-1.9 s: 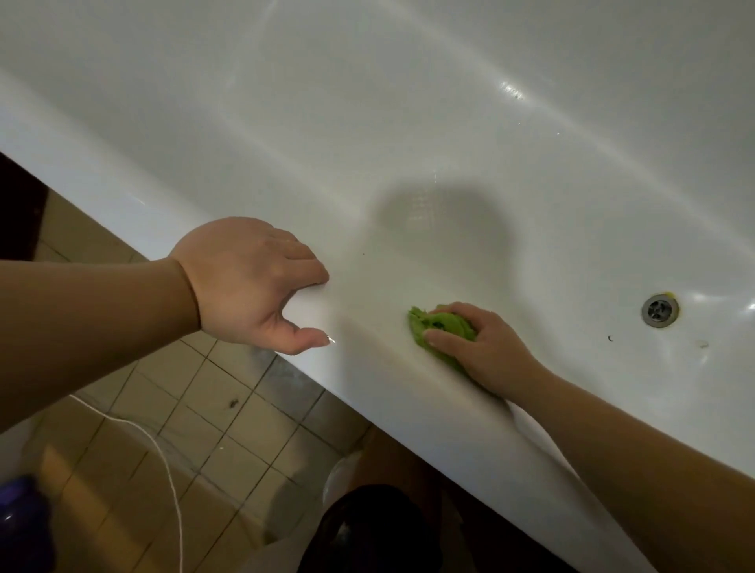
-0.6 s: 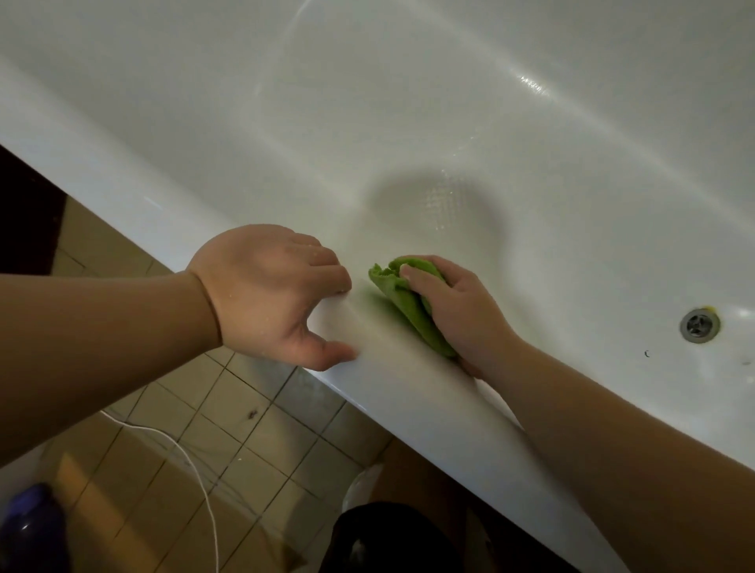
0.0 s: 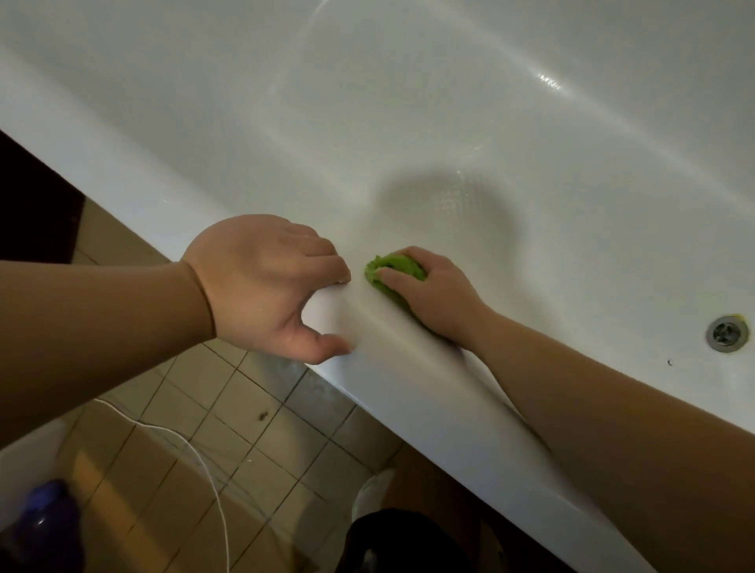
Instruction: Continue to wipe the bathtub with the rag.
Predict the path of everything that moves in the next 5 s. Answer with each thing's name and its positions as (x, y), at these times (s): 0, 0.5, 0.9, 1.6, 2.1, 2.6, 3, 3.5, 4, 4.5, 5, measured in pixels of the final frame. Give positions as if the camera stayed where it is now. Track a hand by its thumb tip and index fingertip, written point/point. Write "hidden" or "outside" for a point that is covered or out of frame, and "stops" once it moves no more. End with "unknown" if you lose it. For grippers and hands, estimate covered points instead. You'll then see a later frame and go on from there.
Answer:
green rag: (393, 272) (421, 262) (421, 302) (403, 280) (329, 212) (353, 226) (338, 233) (262, 207) (210, 161) (316, 195) (348, 206)
left hand: (345, 341)/(341, 275) (330, 319)/(320, 264) (323, 307)/(312, 260) (261, 276)/(271, 223) (241, 259)/(254, 202) (219, 220)/(233, 191) (194, 208)/(217, 177) (188, 204)/(181, 160) (139, 183)/(159, 142) (111, 169)/(147, 124) (94, 147)/(130, 112)
right hand: (379, 272)/(385, 269) (404, 259)/(422, 259) (405, 312)/(410, 301) (387, 283)/(389, 275) (305, 209)/(321, 215) (334, 217)/(351, 227) (321, 232)/(326, 228) (240, 213)/(248, 199) (186, 158)/(199, 158) (296, 191)/(315, 198) (330, 201)/(352, 203)

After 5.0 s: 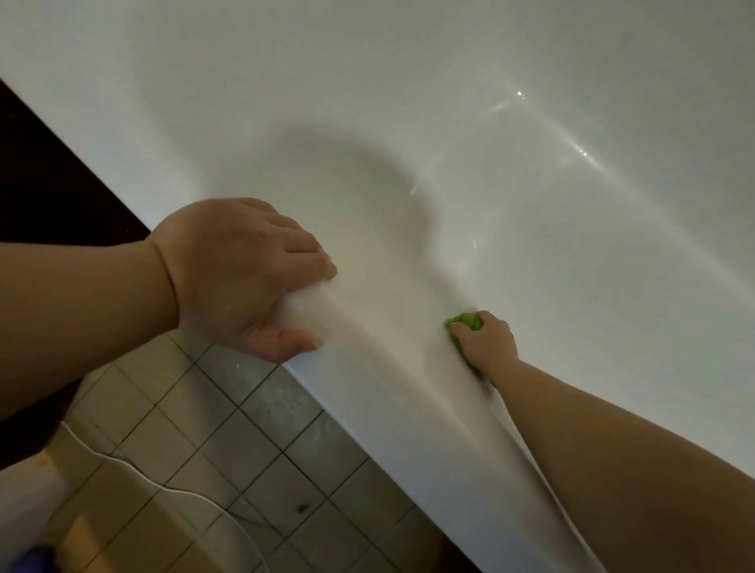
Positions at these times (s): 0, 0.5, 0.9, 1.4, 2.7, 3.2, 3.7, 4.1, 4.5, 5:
green rag: (464, 327) (414, 318) (364, 265) (396, 277) (386, 275) (268, 187) (274, 153) (215, 128) (187, 39) (325, 149)
left hand: (327, 338)/(331, 266) (317, 329)/(318, 258) (306, 286)/(302, 242) (255, 260)/(277, 213) (211, 201)/(236, 160) (188, 169)/(216, 132) (167, 94)/(191, 61) (139, 43)/outside (129, 11)/outside (134, 4)/outside
right hand: (449, 322)/(463, 321) (397, 325)/(396, 312) (340, 259)/(345, 254) (378, 273)/(389, 279) (366, 277)/(374, 272) (261, 182)/(258, 164) (258, 145)/(279, 132) (199, 125)/(223, 89) (154, 30)/outside (305, 139)/(339, 148)

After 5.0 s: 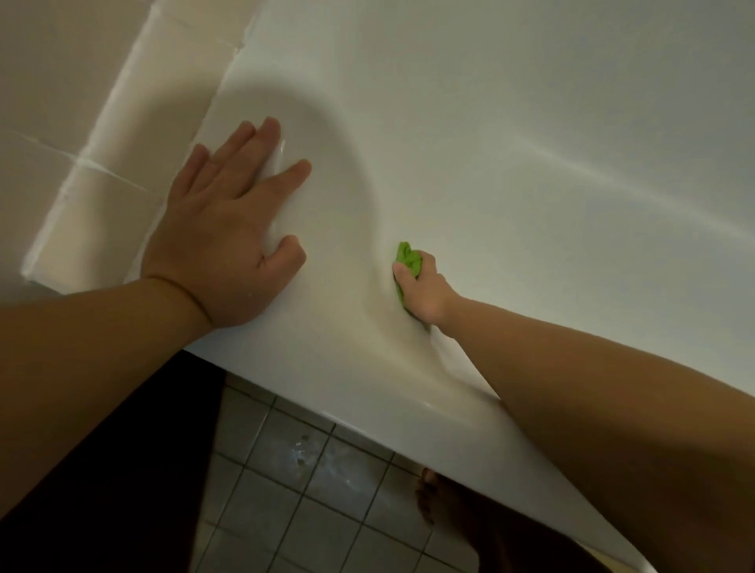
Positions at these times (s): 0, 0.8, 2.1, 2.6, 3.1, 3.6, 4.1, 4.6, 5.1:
green rag: (407, 263) (416, 240) (426, 228) (414, 178) (361, 123) (376, 62) (380, 50) (421, 110) (448, 169)
left hand: (292, 238)/(301, 159) (290, 192)/(306, 116) (332, 74)/(349, 2) (328, 31)/outside outside outside outside outside outside
right hand: (394, 264)/(413, 255) (402, 237)/(426, 233) (413, 227)/(438, 226) (400, 176)/(433, 172) (329, 145)/(380, 97) (347, 73)/(388, 36) (346, 67)/(384, 31) (397, 112)/(427, 102) (437, 163)/(455, 166)

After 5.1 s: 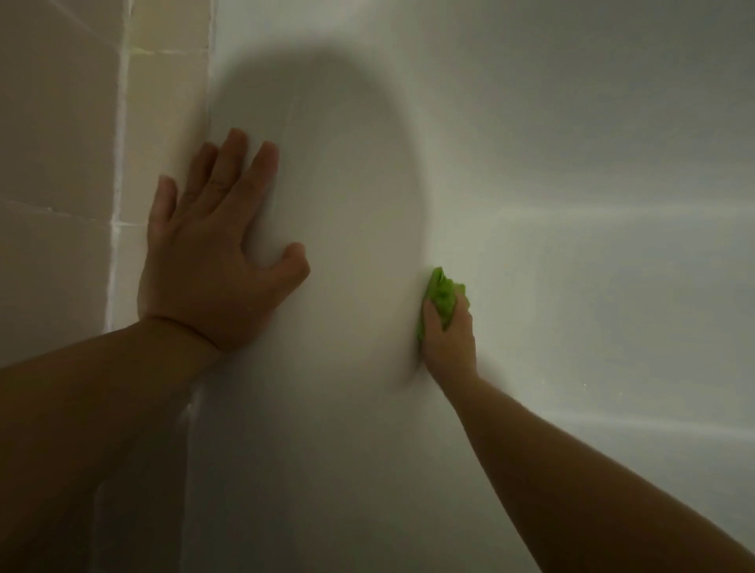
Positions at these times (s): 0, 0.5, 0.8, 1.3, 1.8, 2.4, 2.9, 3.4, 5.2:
green rag: (441, 297) (459, 255) (382, 192) (358, 107) (344, 40) (379, 10) (479, 1) (512, 8) hidden
left hand: (296, 242)/(262, 140) (299, 207)/(266, 107) (292, 178)/(267, 90) (246, 136)/(244, 76) (249, 118)/(245, 58) (306, 90)/(291, 18) (329, 57)/outside (357, 36)/outside unknown
right hand: (427, 302)/(447, 285) (441, 248)/(456, 247) (347, 203)/(389, 172) (320, 128)/(356, 67) (309, 80)/(337, 15) (347, 64)/outside (432, 20)/outside (487, 19)/(543, 2) unknown

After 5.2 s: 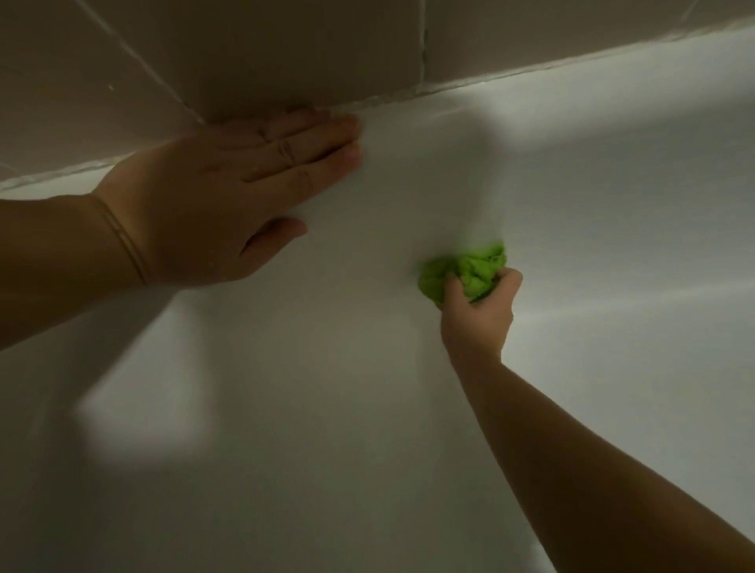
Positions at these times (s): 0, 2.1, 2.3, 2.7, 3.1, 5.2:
green rag: hidden (523, 256) (463, 277) (535, 285) (510, 253) (578, 255)

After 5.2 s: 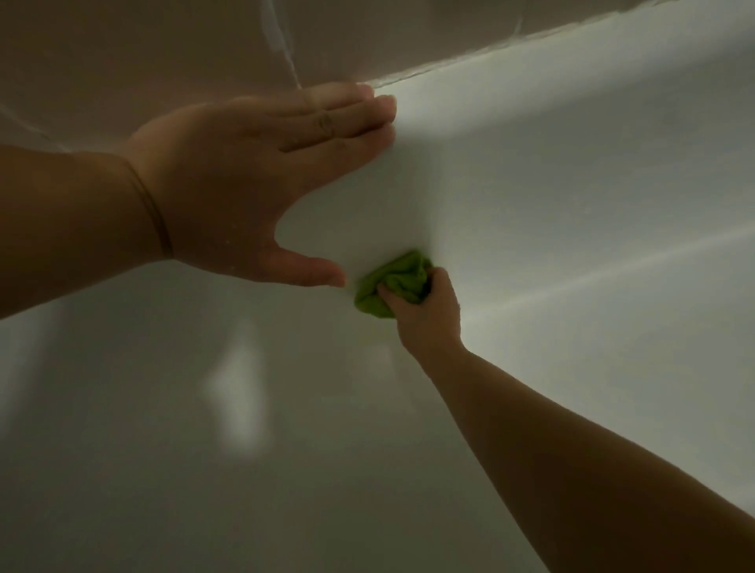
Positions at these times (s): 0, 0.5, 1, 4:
green rag: (395, 282) (404, 310) (457, 223) (556, 250)
right hand: (383, 287)/(409, 281) (396, 310)/(417, 310) (458, 222)/(480, 232) (559, 237)/(577, 237)

